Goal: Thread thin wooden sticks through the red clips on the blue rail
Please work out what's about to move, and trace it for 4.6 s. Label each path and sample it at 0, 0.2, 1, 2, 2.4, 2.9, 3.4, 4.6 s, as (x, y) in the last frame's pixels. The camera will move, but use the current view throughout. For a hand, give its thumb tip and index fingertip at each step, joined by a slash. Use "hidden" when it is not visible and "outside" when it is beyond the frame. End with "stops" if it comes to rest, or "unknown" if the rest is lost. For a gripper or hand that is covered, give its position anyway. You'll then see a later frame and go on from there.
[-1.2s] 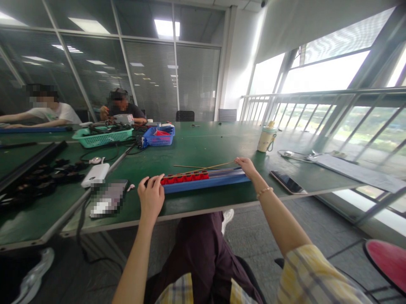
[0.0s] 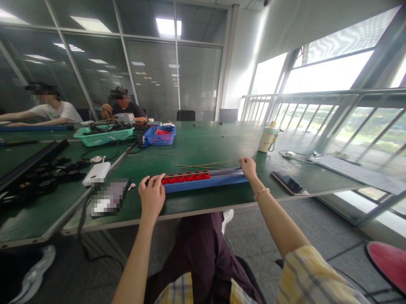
thin wooden stick: (205, 168) (204, 169) (201, 172) (199, 173) (198, 173) (198, 173) (201, 171) (204, 169)
right hand: (239, 155)/(238, 163) (236, 157)/(237, 163) (235, 167)/(231, 169) (230, 162)/(229, 164) (229, 171)/(227, 172) (230, 172)/(231, 174) (233, 163)/(231, 168) (234, 162)/(234, 167)

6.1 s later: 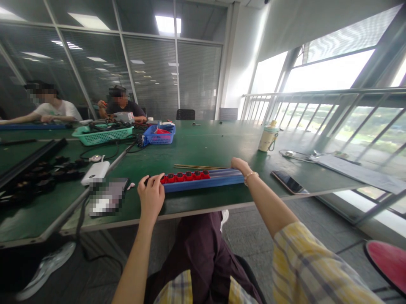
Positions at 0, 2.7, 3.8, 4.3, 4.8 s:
thin wooden stick: (204, 168) (201, 163) (197, 168) (195, 173) (197, 172)
right hand: (228, 172)/(231, 168) (229, 162)/(226, 163) (233, 168)/(228, 171) stops

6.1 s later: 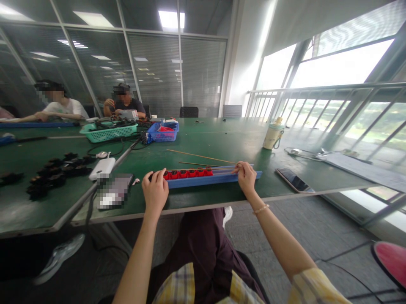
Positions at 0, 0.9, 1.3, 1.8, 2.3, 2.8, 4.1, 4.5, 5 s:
right hand: (241, 165)/(236, 168) (237, 165)/(231, 168) (237, 165)/(231, 167) (239, 163)/(234, 164) (242, 162)/(236, 163) (239, 162)/(234, 164) (235, 159)/(232, 163) (231, 165)/(231, 166) (229, 162)/(228, 166)

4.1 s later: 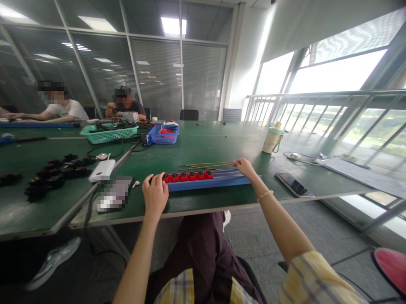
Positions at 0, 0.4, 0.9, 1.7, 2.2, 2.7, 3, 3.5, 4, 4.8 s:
thin wooden stick: (206, 166) (205, 168) (203, 166) (204, 160) (200, 168) (200, 173) stops
thin wooden stick: (206, 164) (205, 166) (203, 165) (210, 153) (207, 157) (207, 159) (207, 160) (208, 161) stops
right hand: (236, 163)/(232, 167) (232, 168)/(231, 170) (230, 166)/(229, 170) (236, 167)/(231, 170) (235, 171)/(231, 173) (235, 171)/(231, 174) (234, 171)/(230, 175) (233, 171)/(229, 172) (231, 170)/(228, 169) (230, 169)/(227, 167)

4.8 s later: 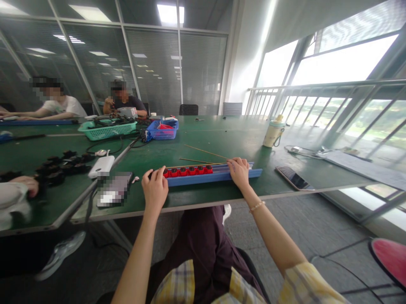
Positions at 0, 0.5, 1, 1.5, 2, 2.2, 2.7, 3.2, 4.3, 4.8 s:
thin wooden stick: (209, 153) (214, 146) (200, 160) (198, 165) stops
thin wooden stick: (207, 161) (207, 161) (207, 161) (207, 161) (207, 161) (207, 161) (207, 161) (207, 161) (215, 160) (216, 161)
right hand: (229, 163)/(227, 161) (239, 165)/(232, 162) (234, 165)/(227, 164) (231, 166)/(223, 166) (230, 165)/(226, 165) (230, 165)/(227, 165) (230, 166)/(227, 164) (230, 148)/(225, 160) (236, 151)/(234, 164) (237, 155)/(236, 165)

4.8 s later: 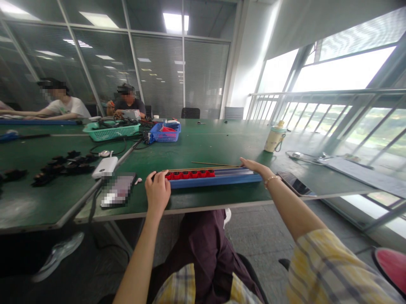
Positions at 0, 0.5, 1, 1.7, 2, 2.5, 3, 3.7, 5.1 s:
thin wooden stick: (219, 165) (222, 161) (221, 160) (226, 156) (228, 151) (210, 153) (201, 168) stops
right hand: (240, 159)/(239, 169) (241, 158)/(240, 168) (238, 159)/(241, 165) (244, 159)/(243, 163) (251, 160)/(246, 157) (242, 169)/(236, 164) (235, 172)/(227, 168) (235, 172)/(227, 168) (230, 172)/(230, 170)

